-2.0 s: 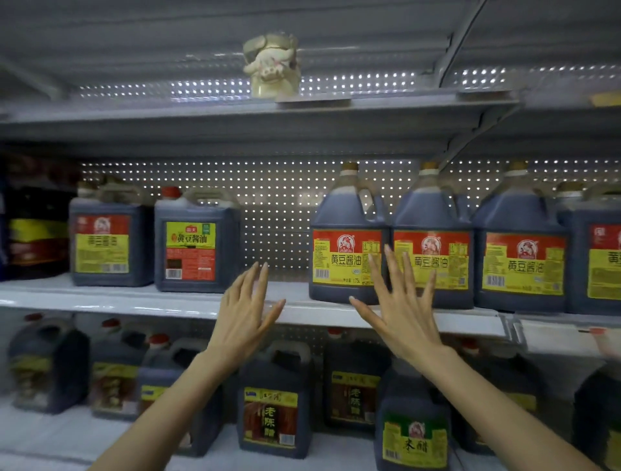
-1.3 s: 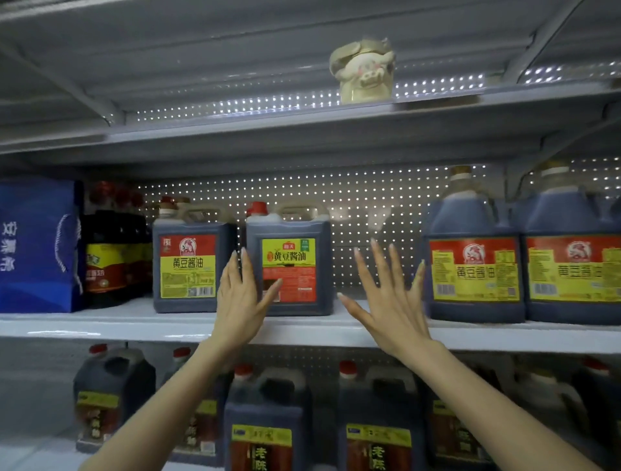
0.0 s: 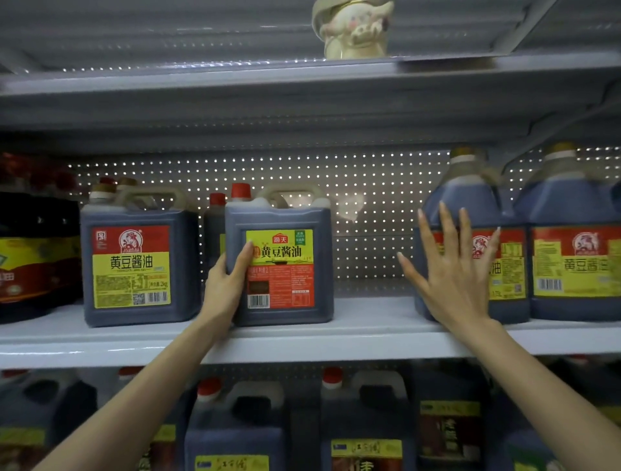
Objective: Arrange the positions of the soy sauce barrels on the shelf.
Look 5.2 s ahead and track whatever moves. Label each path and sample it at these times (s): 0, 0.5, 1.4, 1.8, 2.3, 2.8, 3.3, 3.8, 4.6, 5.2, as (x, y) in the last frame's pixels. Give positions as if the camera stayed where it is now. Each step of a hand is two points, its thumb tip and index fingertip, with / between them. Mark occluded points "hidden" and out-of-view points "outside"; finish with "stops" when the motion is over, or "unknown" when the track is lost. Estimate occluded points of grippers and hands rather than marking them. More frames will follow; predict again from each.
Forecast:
red-capped square soy sauce jug: (279, 258) (340, 255) (369, 253) stops
red-capped square soy sauce jug: (215, 238) (215, 238) (215, 238) (215, 238) (215, 238) (250, 254) (256, 256) (262, 259) stops
left hand: (252, 244)/(254, 251) (313, 242)/(309, 245) (343, 243)/(332, 242) (289, 238)/(285, 227) (286, 218)/(269, 217) (302, 203)/(277, 218) unknown
right hand: (399, 255)/(422, 213) (398, 260)/(427, 215) (393, 262)/(417, 217) (314, 258)/(330, 214) (318, 257)/(336, 218) (320, 256)/(338, 220) (321, 257)/(337, 220) (320, 256)/(338, 220) (319, 257)/(338, 218) (316, 260)/(336, 218)

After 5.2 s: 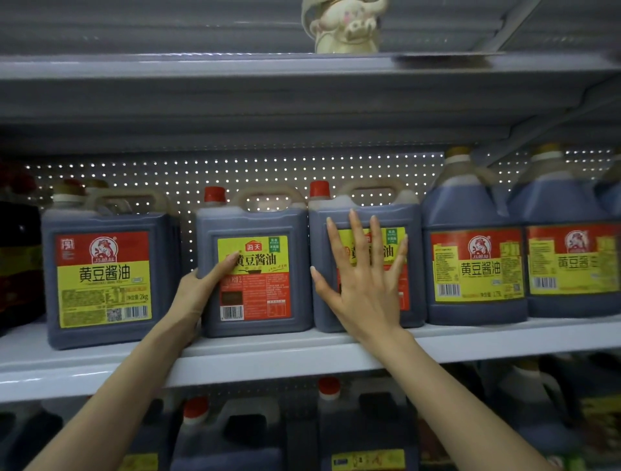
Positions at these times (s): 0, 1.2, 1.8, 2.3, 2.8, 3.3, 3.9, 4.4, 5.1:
gold-capped square soy sauce jug: (111, 270) (111, 270) (111, 270) (111, 270) (109, 271) (126, 270) (113, 269) (105, 271) (105, 271)
gold-capped tapered soy sauce jug: hidden hidden (32, 264) (32, 264) (32, 264) (32, 264) (32, 264) (32, 264) (73, 259)
left hand: (243, 254)/(239, 264) (233, 259)/(231, 264) (168, 297)/(141, 256) (109, 314)/(20, 258) (82, 281)/(97, 267) (106, 283)/(111, 274) (83, 275)/(120, 265) (65, 234)/(52, 216) (104, 216)/(92, 201)
right hand: (315, 265)/(333, 220) (317, 261)/(335, 223) (273, 297)/(302, 227) (178, 293)/(226, 225) (163, 270)/(204, 222) (176, 270)/(209, 224) (158, 270)/(201, 222) (72, 281)/(102, 235) (79, 277)/(103, 234)

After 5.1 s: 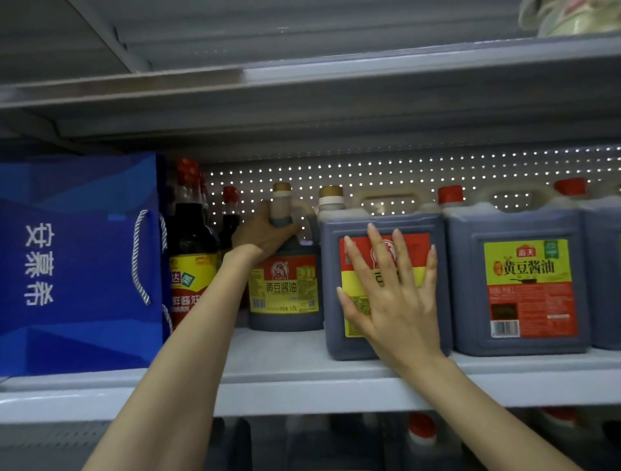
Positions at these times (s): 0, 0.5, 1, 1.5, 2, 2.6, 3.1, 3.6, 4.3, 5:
gold-capped tapered soy sauce jug: (284, 264) (282, 265) (277, 267) (272, 273) (272, 273) (267, 277) (267, 277) (267, 277) hidden hidden
left hand: (301, 221)/(278, 206) (298, 205)/(276, 204) (291, 200)/(278, 208) (287, 199)/(272, 220) (286, 195)/(267, 218) (347, 271)/(307, 217) (380, 300)/(347, 245) (452, 461)/(430, 378) outside outside
right hand: (340, 284)/(352, 238) (342, 282)/(352, 238) (342, 284)/(352, 238) (339, 285)/(352, 238) (337, 288)/(353, 238) (368, 290)/(388, 234) (405, 290)/(429, 238) (459, 417)/(471, 346) outside unknown

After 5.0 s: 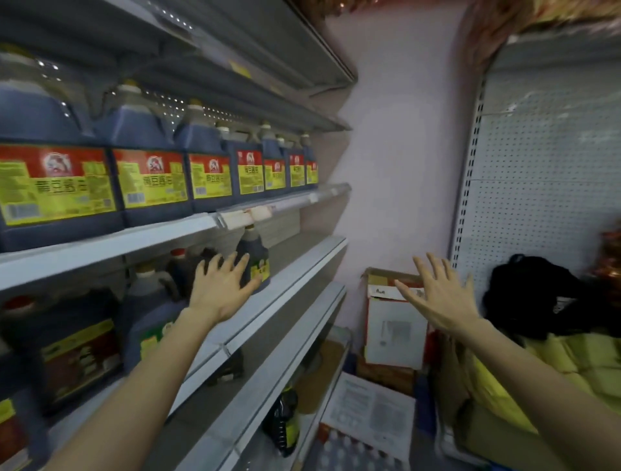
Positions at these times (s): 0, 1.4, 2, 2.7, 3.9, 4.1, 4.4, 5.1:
green-labeled rice vinegar jug: (252, 260) (252, 260) (255, 266) (271, 261) (306, 250) stops
left hand: (259, 273)/(246, 249) (263, 256)/(247, 247) (260, 255)/(240, 245) (276, 251)/(257, 238) (310, 245)/(293, 229) (311, 243)/(294, 228) (307, 244)/(295, 234) (218, 258)/(187, 248)
right hand: (397, 282)/(415, 253) (324, 254)/(329, 247) (260, 237)/(262, 237) (271, 236)/(273, 239) (302, 230)/(304, 225) (301, 227)/(305, 223) (302, 226)/(308, 219) (229, 253)/(225, 242)

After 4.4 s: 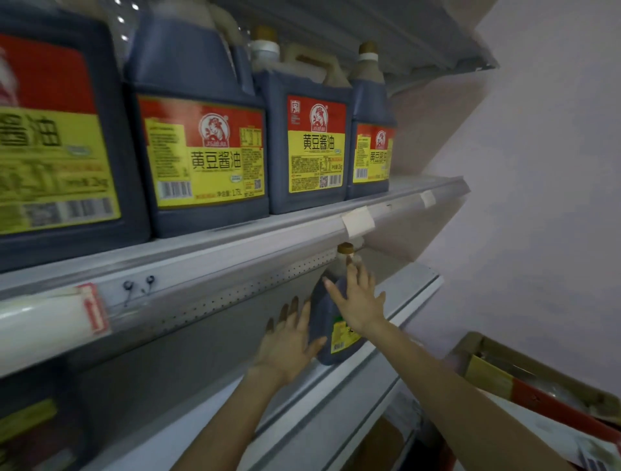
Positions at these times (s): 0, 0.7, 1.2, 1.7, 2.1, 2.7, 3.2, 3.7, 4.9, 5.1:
red-capped aged vinegar jug with brown label: (39, 427) (39, 427) (2, 430) (40, 420) (112, 395) (208, 369) (259, 351) (281, 339) (286, 328) (286, 328)
left hand: (326, 331)/(308, 294) outside outside outside (23, 419)/outside (161, 383)/(144, 347) (228, 351)/(203, 315) (257, 333)/(233, 298) outside unknown
right hand: (326, 281)/(349, 259) (43, 379)/(87, 322) (10, 360)/(54, 325) (63, 348)/(86, 325) (135, 334)/(149, 319) (232, 318)/(233, 313) (322, 295)/(333, 288) (325, 287)/(335, 262) outside outside

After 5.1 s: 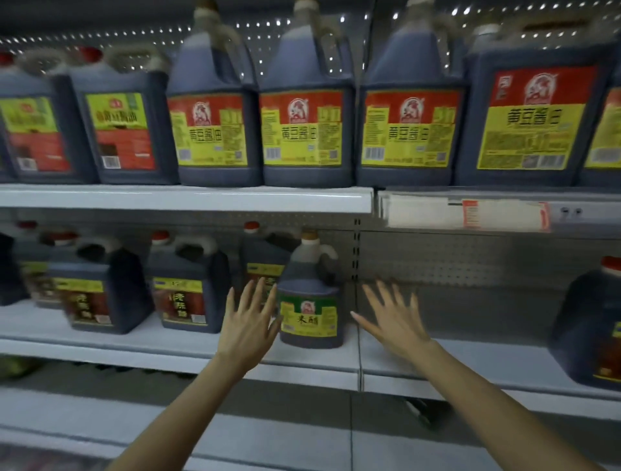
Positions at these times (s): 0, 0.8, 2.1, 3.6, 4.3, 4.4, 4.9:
green-labeled rice vinegar jug: (310, 294) (310, 291) (398, 303) (542, 320) stops
left hand: (281, 310)/(264, 311) (295, 299)/(288, 262) (399, 296)/(385, 267) (557, 310)/(517, 274) (535, 296)/(499, 251) (490, 289)/(471, 246) (335, 285)/(313, 267)
right hand: (350, 309)/(364, 278) (299, 312)/(337, 276) (435, 302)/(461, 261) (591, 297)/outside (605, 292)/outside (589, 285)/(603, 282) (418, 298)/(435, 305)

